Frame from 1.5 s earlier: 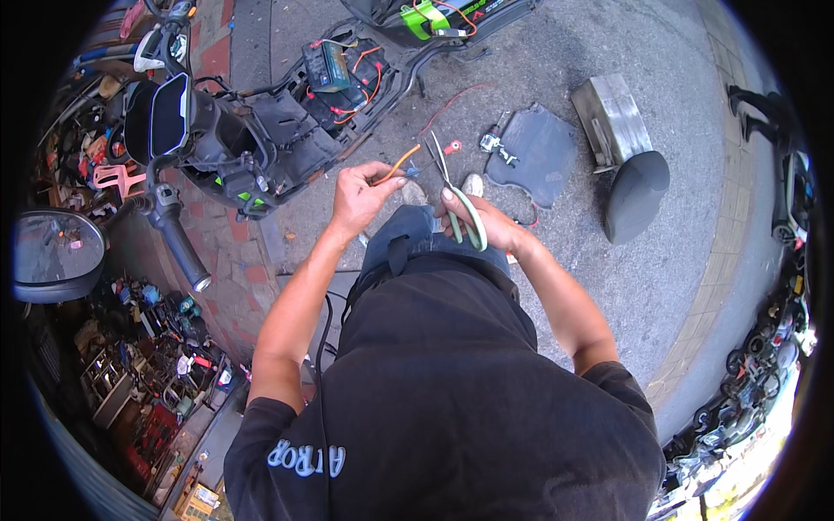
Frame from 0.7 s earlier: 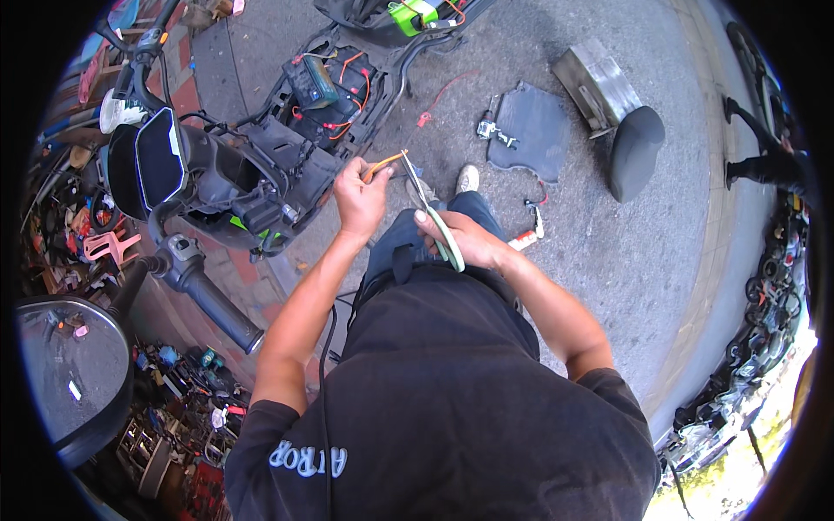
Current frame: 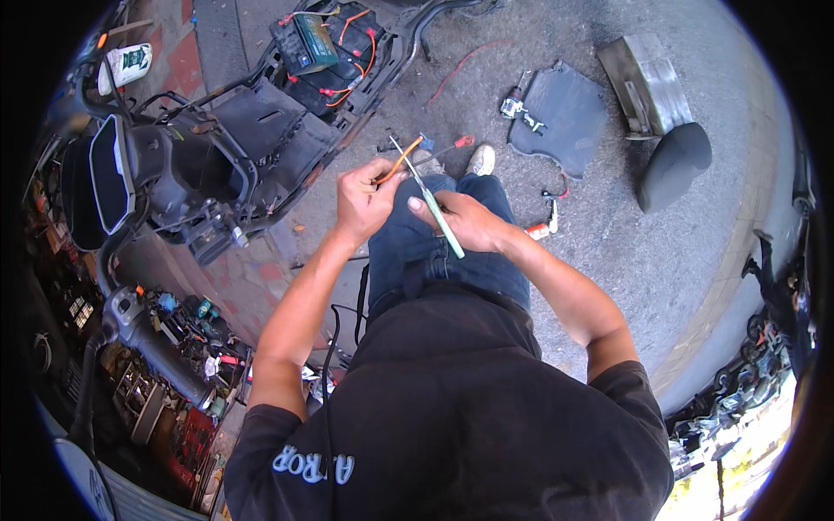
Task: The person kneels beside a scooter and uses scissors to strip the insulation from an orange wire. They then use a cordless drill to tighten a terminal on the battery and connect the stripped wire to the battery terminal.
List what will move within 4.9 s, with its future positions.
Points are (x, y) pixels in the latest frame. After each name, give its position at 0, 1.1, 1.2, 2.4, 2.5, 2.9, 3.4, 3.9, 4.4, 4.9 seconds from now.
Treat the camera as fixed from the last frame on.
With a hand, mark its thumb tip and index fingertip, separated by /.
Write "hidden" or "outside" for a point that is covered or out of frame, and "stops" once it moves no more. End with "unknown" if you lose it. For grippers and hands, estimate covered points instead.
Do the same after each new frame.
green-handled scissors: (430, 202) (438, 114) (438, 116) (446, 114) (444, 113) (447, 95) (436, 95) (441, 91) (440, 102) (429, 114)
orange wire with ring terminal: (395, 167) (421, 102) (421, 105) (427, 100) (422, 99) (410, 98) (401, 111) (403, 117) (385, 110) (391, 116)
short thin dark wire: hidden hidden hidden hidden hidden (422, 91) (423, 98) (423, 103) (398, 93) hidden
left hand: (399, 176)/(398, 172) (417, 104)/(420, 99) (419, 106)/(421, 102) (427, 101)/(427, 99) (426, 97)/(427, 97) (419, 97)/(423, 92) (422, 104)/(421, 97) (422, 109)/(419, 101) (396, 103)/(396, 97) (406, 113)/(403, 105)
right hand: (412, 202)/(439, 224) (427, 118)/(442, 118) (429, 121)/(444, 120) (437, 117)/(447, 129) (435, 117)/(447, 126) (431, 113)/(434, 102) (423, 111)/(426, 104) (422, 107)/(425, 101) (429, 115)/(444, 109) (428, 127)/(442, 115)

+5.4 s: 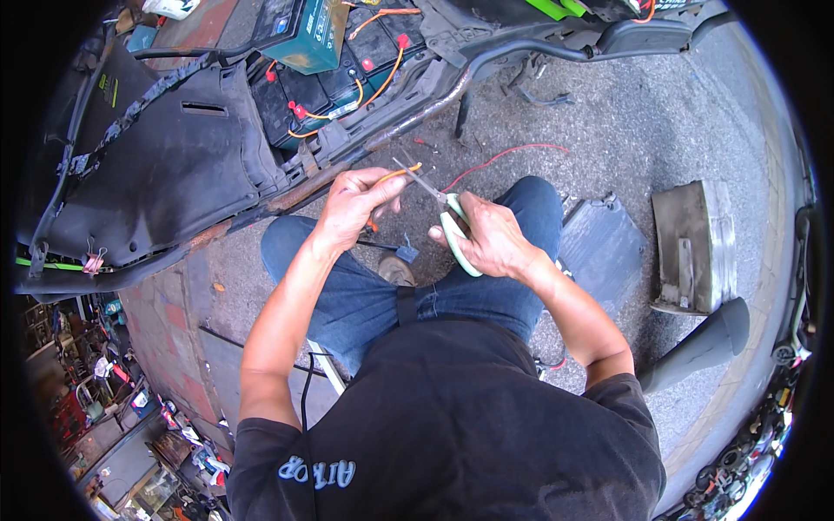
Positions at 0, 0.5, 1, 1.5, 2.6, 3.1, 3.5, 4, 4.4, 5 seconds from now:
green-handled scissors: (444, 208) (468, 225) (475, 216) (436, 210) (437, 216) (442, 224) (438, 219) (430, 217) (447, 241) (453, 242)
orange wire with ring terminal: (387, 178) (431, 48) (405, 66) stops
short thin dark wire: hidden hidden hidden (415, 181) (415, 197) (416, 210) (414, 201) (415, 182) (418, 228) (417, 229)
left hand: (401, 180)/(409, 178) (430, 51)/(425, 47) (442, 131)/(438, 120) (411, 181)/(412, 176) (406, 198)/(413, 196) (409, 216)/(418, 213) (409, 199)/(413, 201) (408, 192)/(406, 185) (414, 230)/(424, 244) (414, 230)/(422, 241)
right hand: (433, 231)/(463, 218) (451, 243)/(478, 244) (457, 230)/(483, 233) (418, 230)/(450, 224) (424, 234)/(453, 216) (433, 241)/(457, 219) (429, 236)/(454, 220) (418, 232)/(447, 232) (439, 259)/(461, 237) (448, 256)/(467, 240)

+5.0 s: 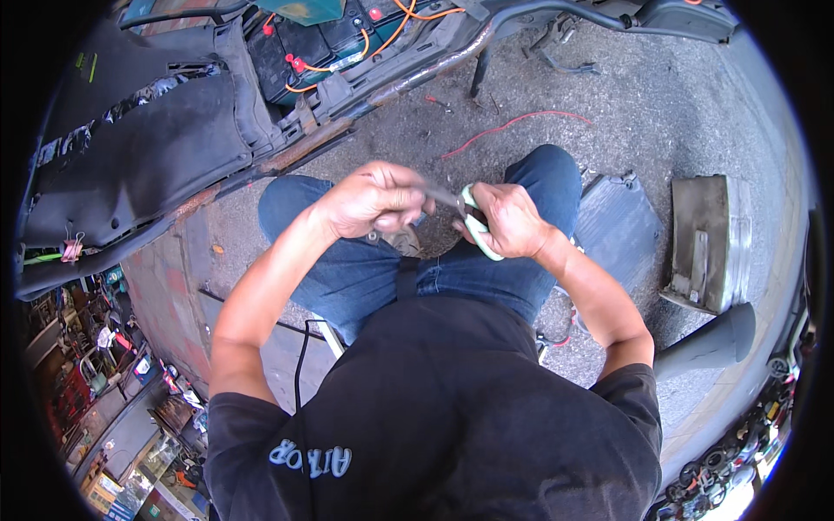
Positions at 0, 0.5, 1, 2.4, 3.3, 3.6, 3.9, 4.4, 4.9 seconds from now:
green-handled scissors: (464, 210) (460, 211) (453, 218) (526, 164) (525, 194) (515, 187) (519, 183) (474, 147) (457, 157)
orange wire with ring terminal: (420, 17) (420, 17) (420, 17) (420, 17) (420, 17) (431, 16) outside (402, 105) (377, 138)
short thin dark wire: (425, 194) (429, 186) (428, 190) (407, 86) hidden hidden hidden hidden hidden
left hand: (421, 196)/(430, 208) (420, 193)/(427, 203) (429, 191)/(432, 190) (402, 94)/(410, 91) outside (423, 21)/(430, 12) outside (404, 118)/(421, 99) (403, 134)/(422, 114)
right hand: (457, 225)/(479, 209) (454, 227)/(477, 216) (443, 233)/(466, 234) (516, 151)/(501, 178) (521, 183)/(499, 211) (510, 178)/(491, 209) (507, 179)/(495, 205) (462, 180)/(502, 159) (441, 182)/(482, 172)

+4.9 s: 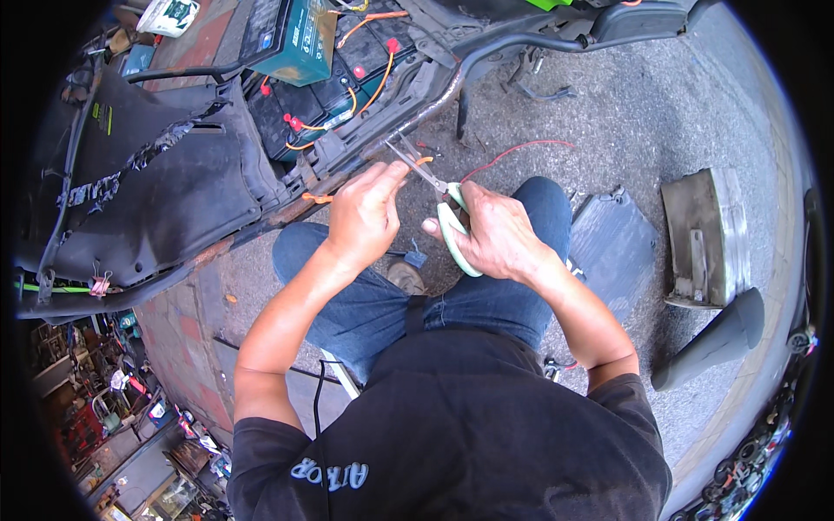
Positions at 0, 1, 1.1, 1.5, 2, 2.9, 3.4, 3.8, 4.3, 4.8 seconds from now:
green-handled scissors: (442, 199) (443, 208) (443, 209) (455, 219) (457, 219) (459, 224) (461, 233) (453, 241) (455, 221) (467, 216)
orange wire with ring terminal: (369, 190) (387, 196) (394, 201) (399, 242) (395, 253) (406, 204) (404, 238) (414, 256) (433, 229) (443, 225)
left hand: (392, 184)/(406, 164) (409, 190)/(417, 186) (413, 193)/(419, 192) (424, 208)/(434, 218) (424, 208)/(435, 205) (433, 196)/(433, 191) (421, 208)/(433, 224) (408, 197)/(422, 217) (417, 174)/(438, 190) (438, 174)/(457, 184)
right hand: (429, 224)/(467, 210) (428, 236)/(464, 215) (431, 240)/(466, 218) (446, 247)/(480, 217) (450, 246)/(479, 213) (447, 240)/(476, 234) (457, 256)/(482, 240) (442, 259)/(464, 264) (443, 222)/(443, 253) (464, 215)/(452, 244)

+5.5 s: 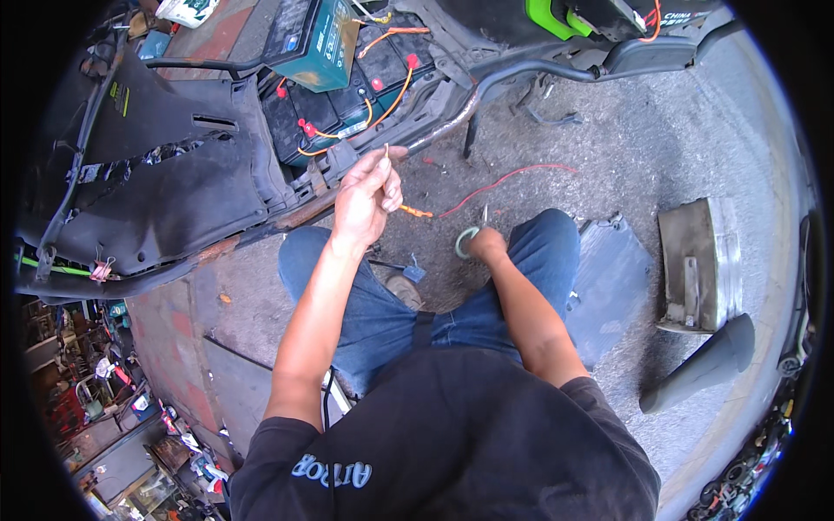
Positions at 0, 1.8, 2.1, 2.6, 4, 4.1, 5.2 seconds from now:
green-handled scissors: (474, 234) (464, 250) stops
orange wire with ring terminal: (395, 202) (421, 128) (413, 131) (354, 141) (364, 153) (364, 152) (400, 99)
left hand: (384, 160)/(404, 151) (419, 133)/(423, 122) (413, 133)/(421, 121) (350, 111)/(368, 98) (369, 115)/(379, 113) (370, 113)/(379, 111) (400, 100)/(406, 77)
right hand: (470, 240)/(478, 242) (436, 111)/(430, 108) (421, 114)/(415, 108) (456, 204)/(461, 200) (446, 178)/(452, 180) (446, 179)/(452, 182) (407, 80)/(411, 74)

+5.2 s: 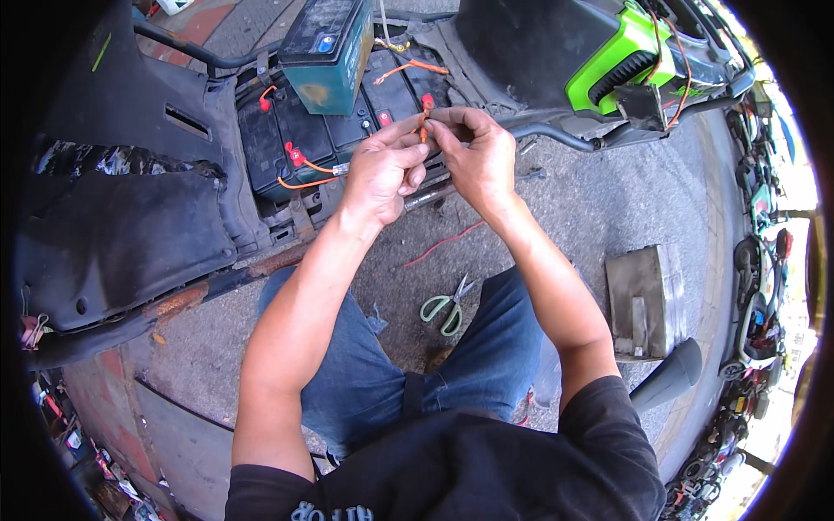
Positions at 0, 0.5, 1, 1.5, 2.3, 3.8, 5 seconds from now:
orange wire with ring terminal: (421, 143) (422, 149) (438, 156) (428, 211) (392, 180) (379, 162) (401, 156)
cordless drill: hidden hidden hidden hidden hidden (613, 297) (501, 115)
left hand: (424, 145)/(430, 119) (424, 154)/(433, 126) (434, 162)/(441, 151) (442, 180)/(457, 184) (404, 134)/(406, 139) (385, 122)/(391, 128) (402, 112)/(408, 113)
right hand: (435, 123)/(438, 118) (435, 130)/(431, 126) (449, 129)/(446, 128) (431, 163)/(432, 146) (433, 118)/(430, 123) (584, 312)/(581, 305) (490, 155)/(485, 151)

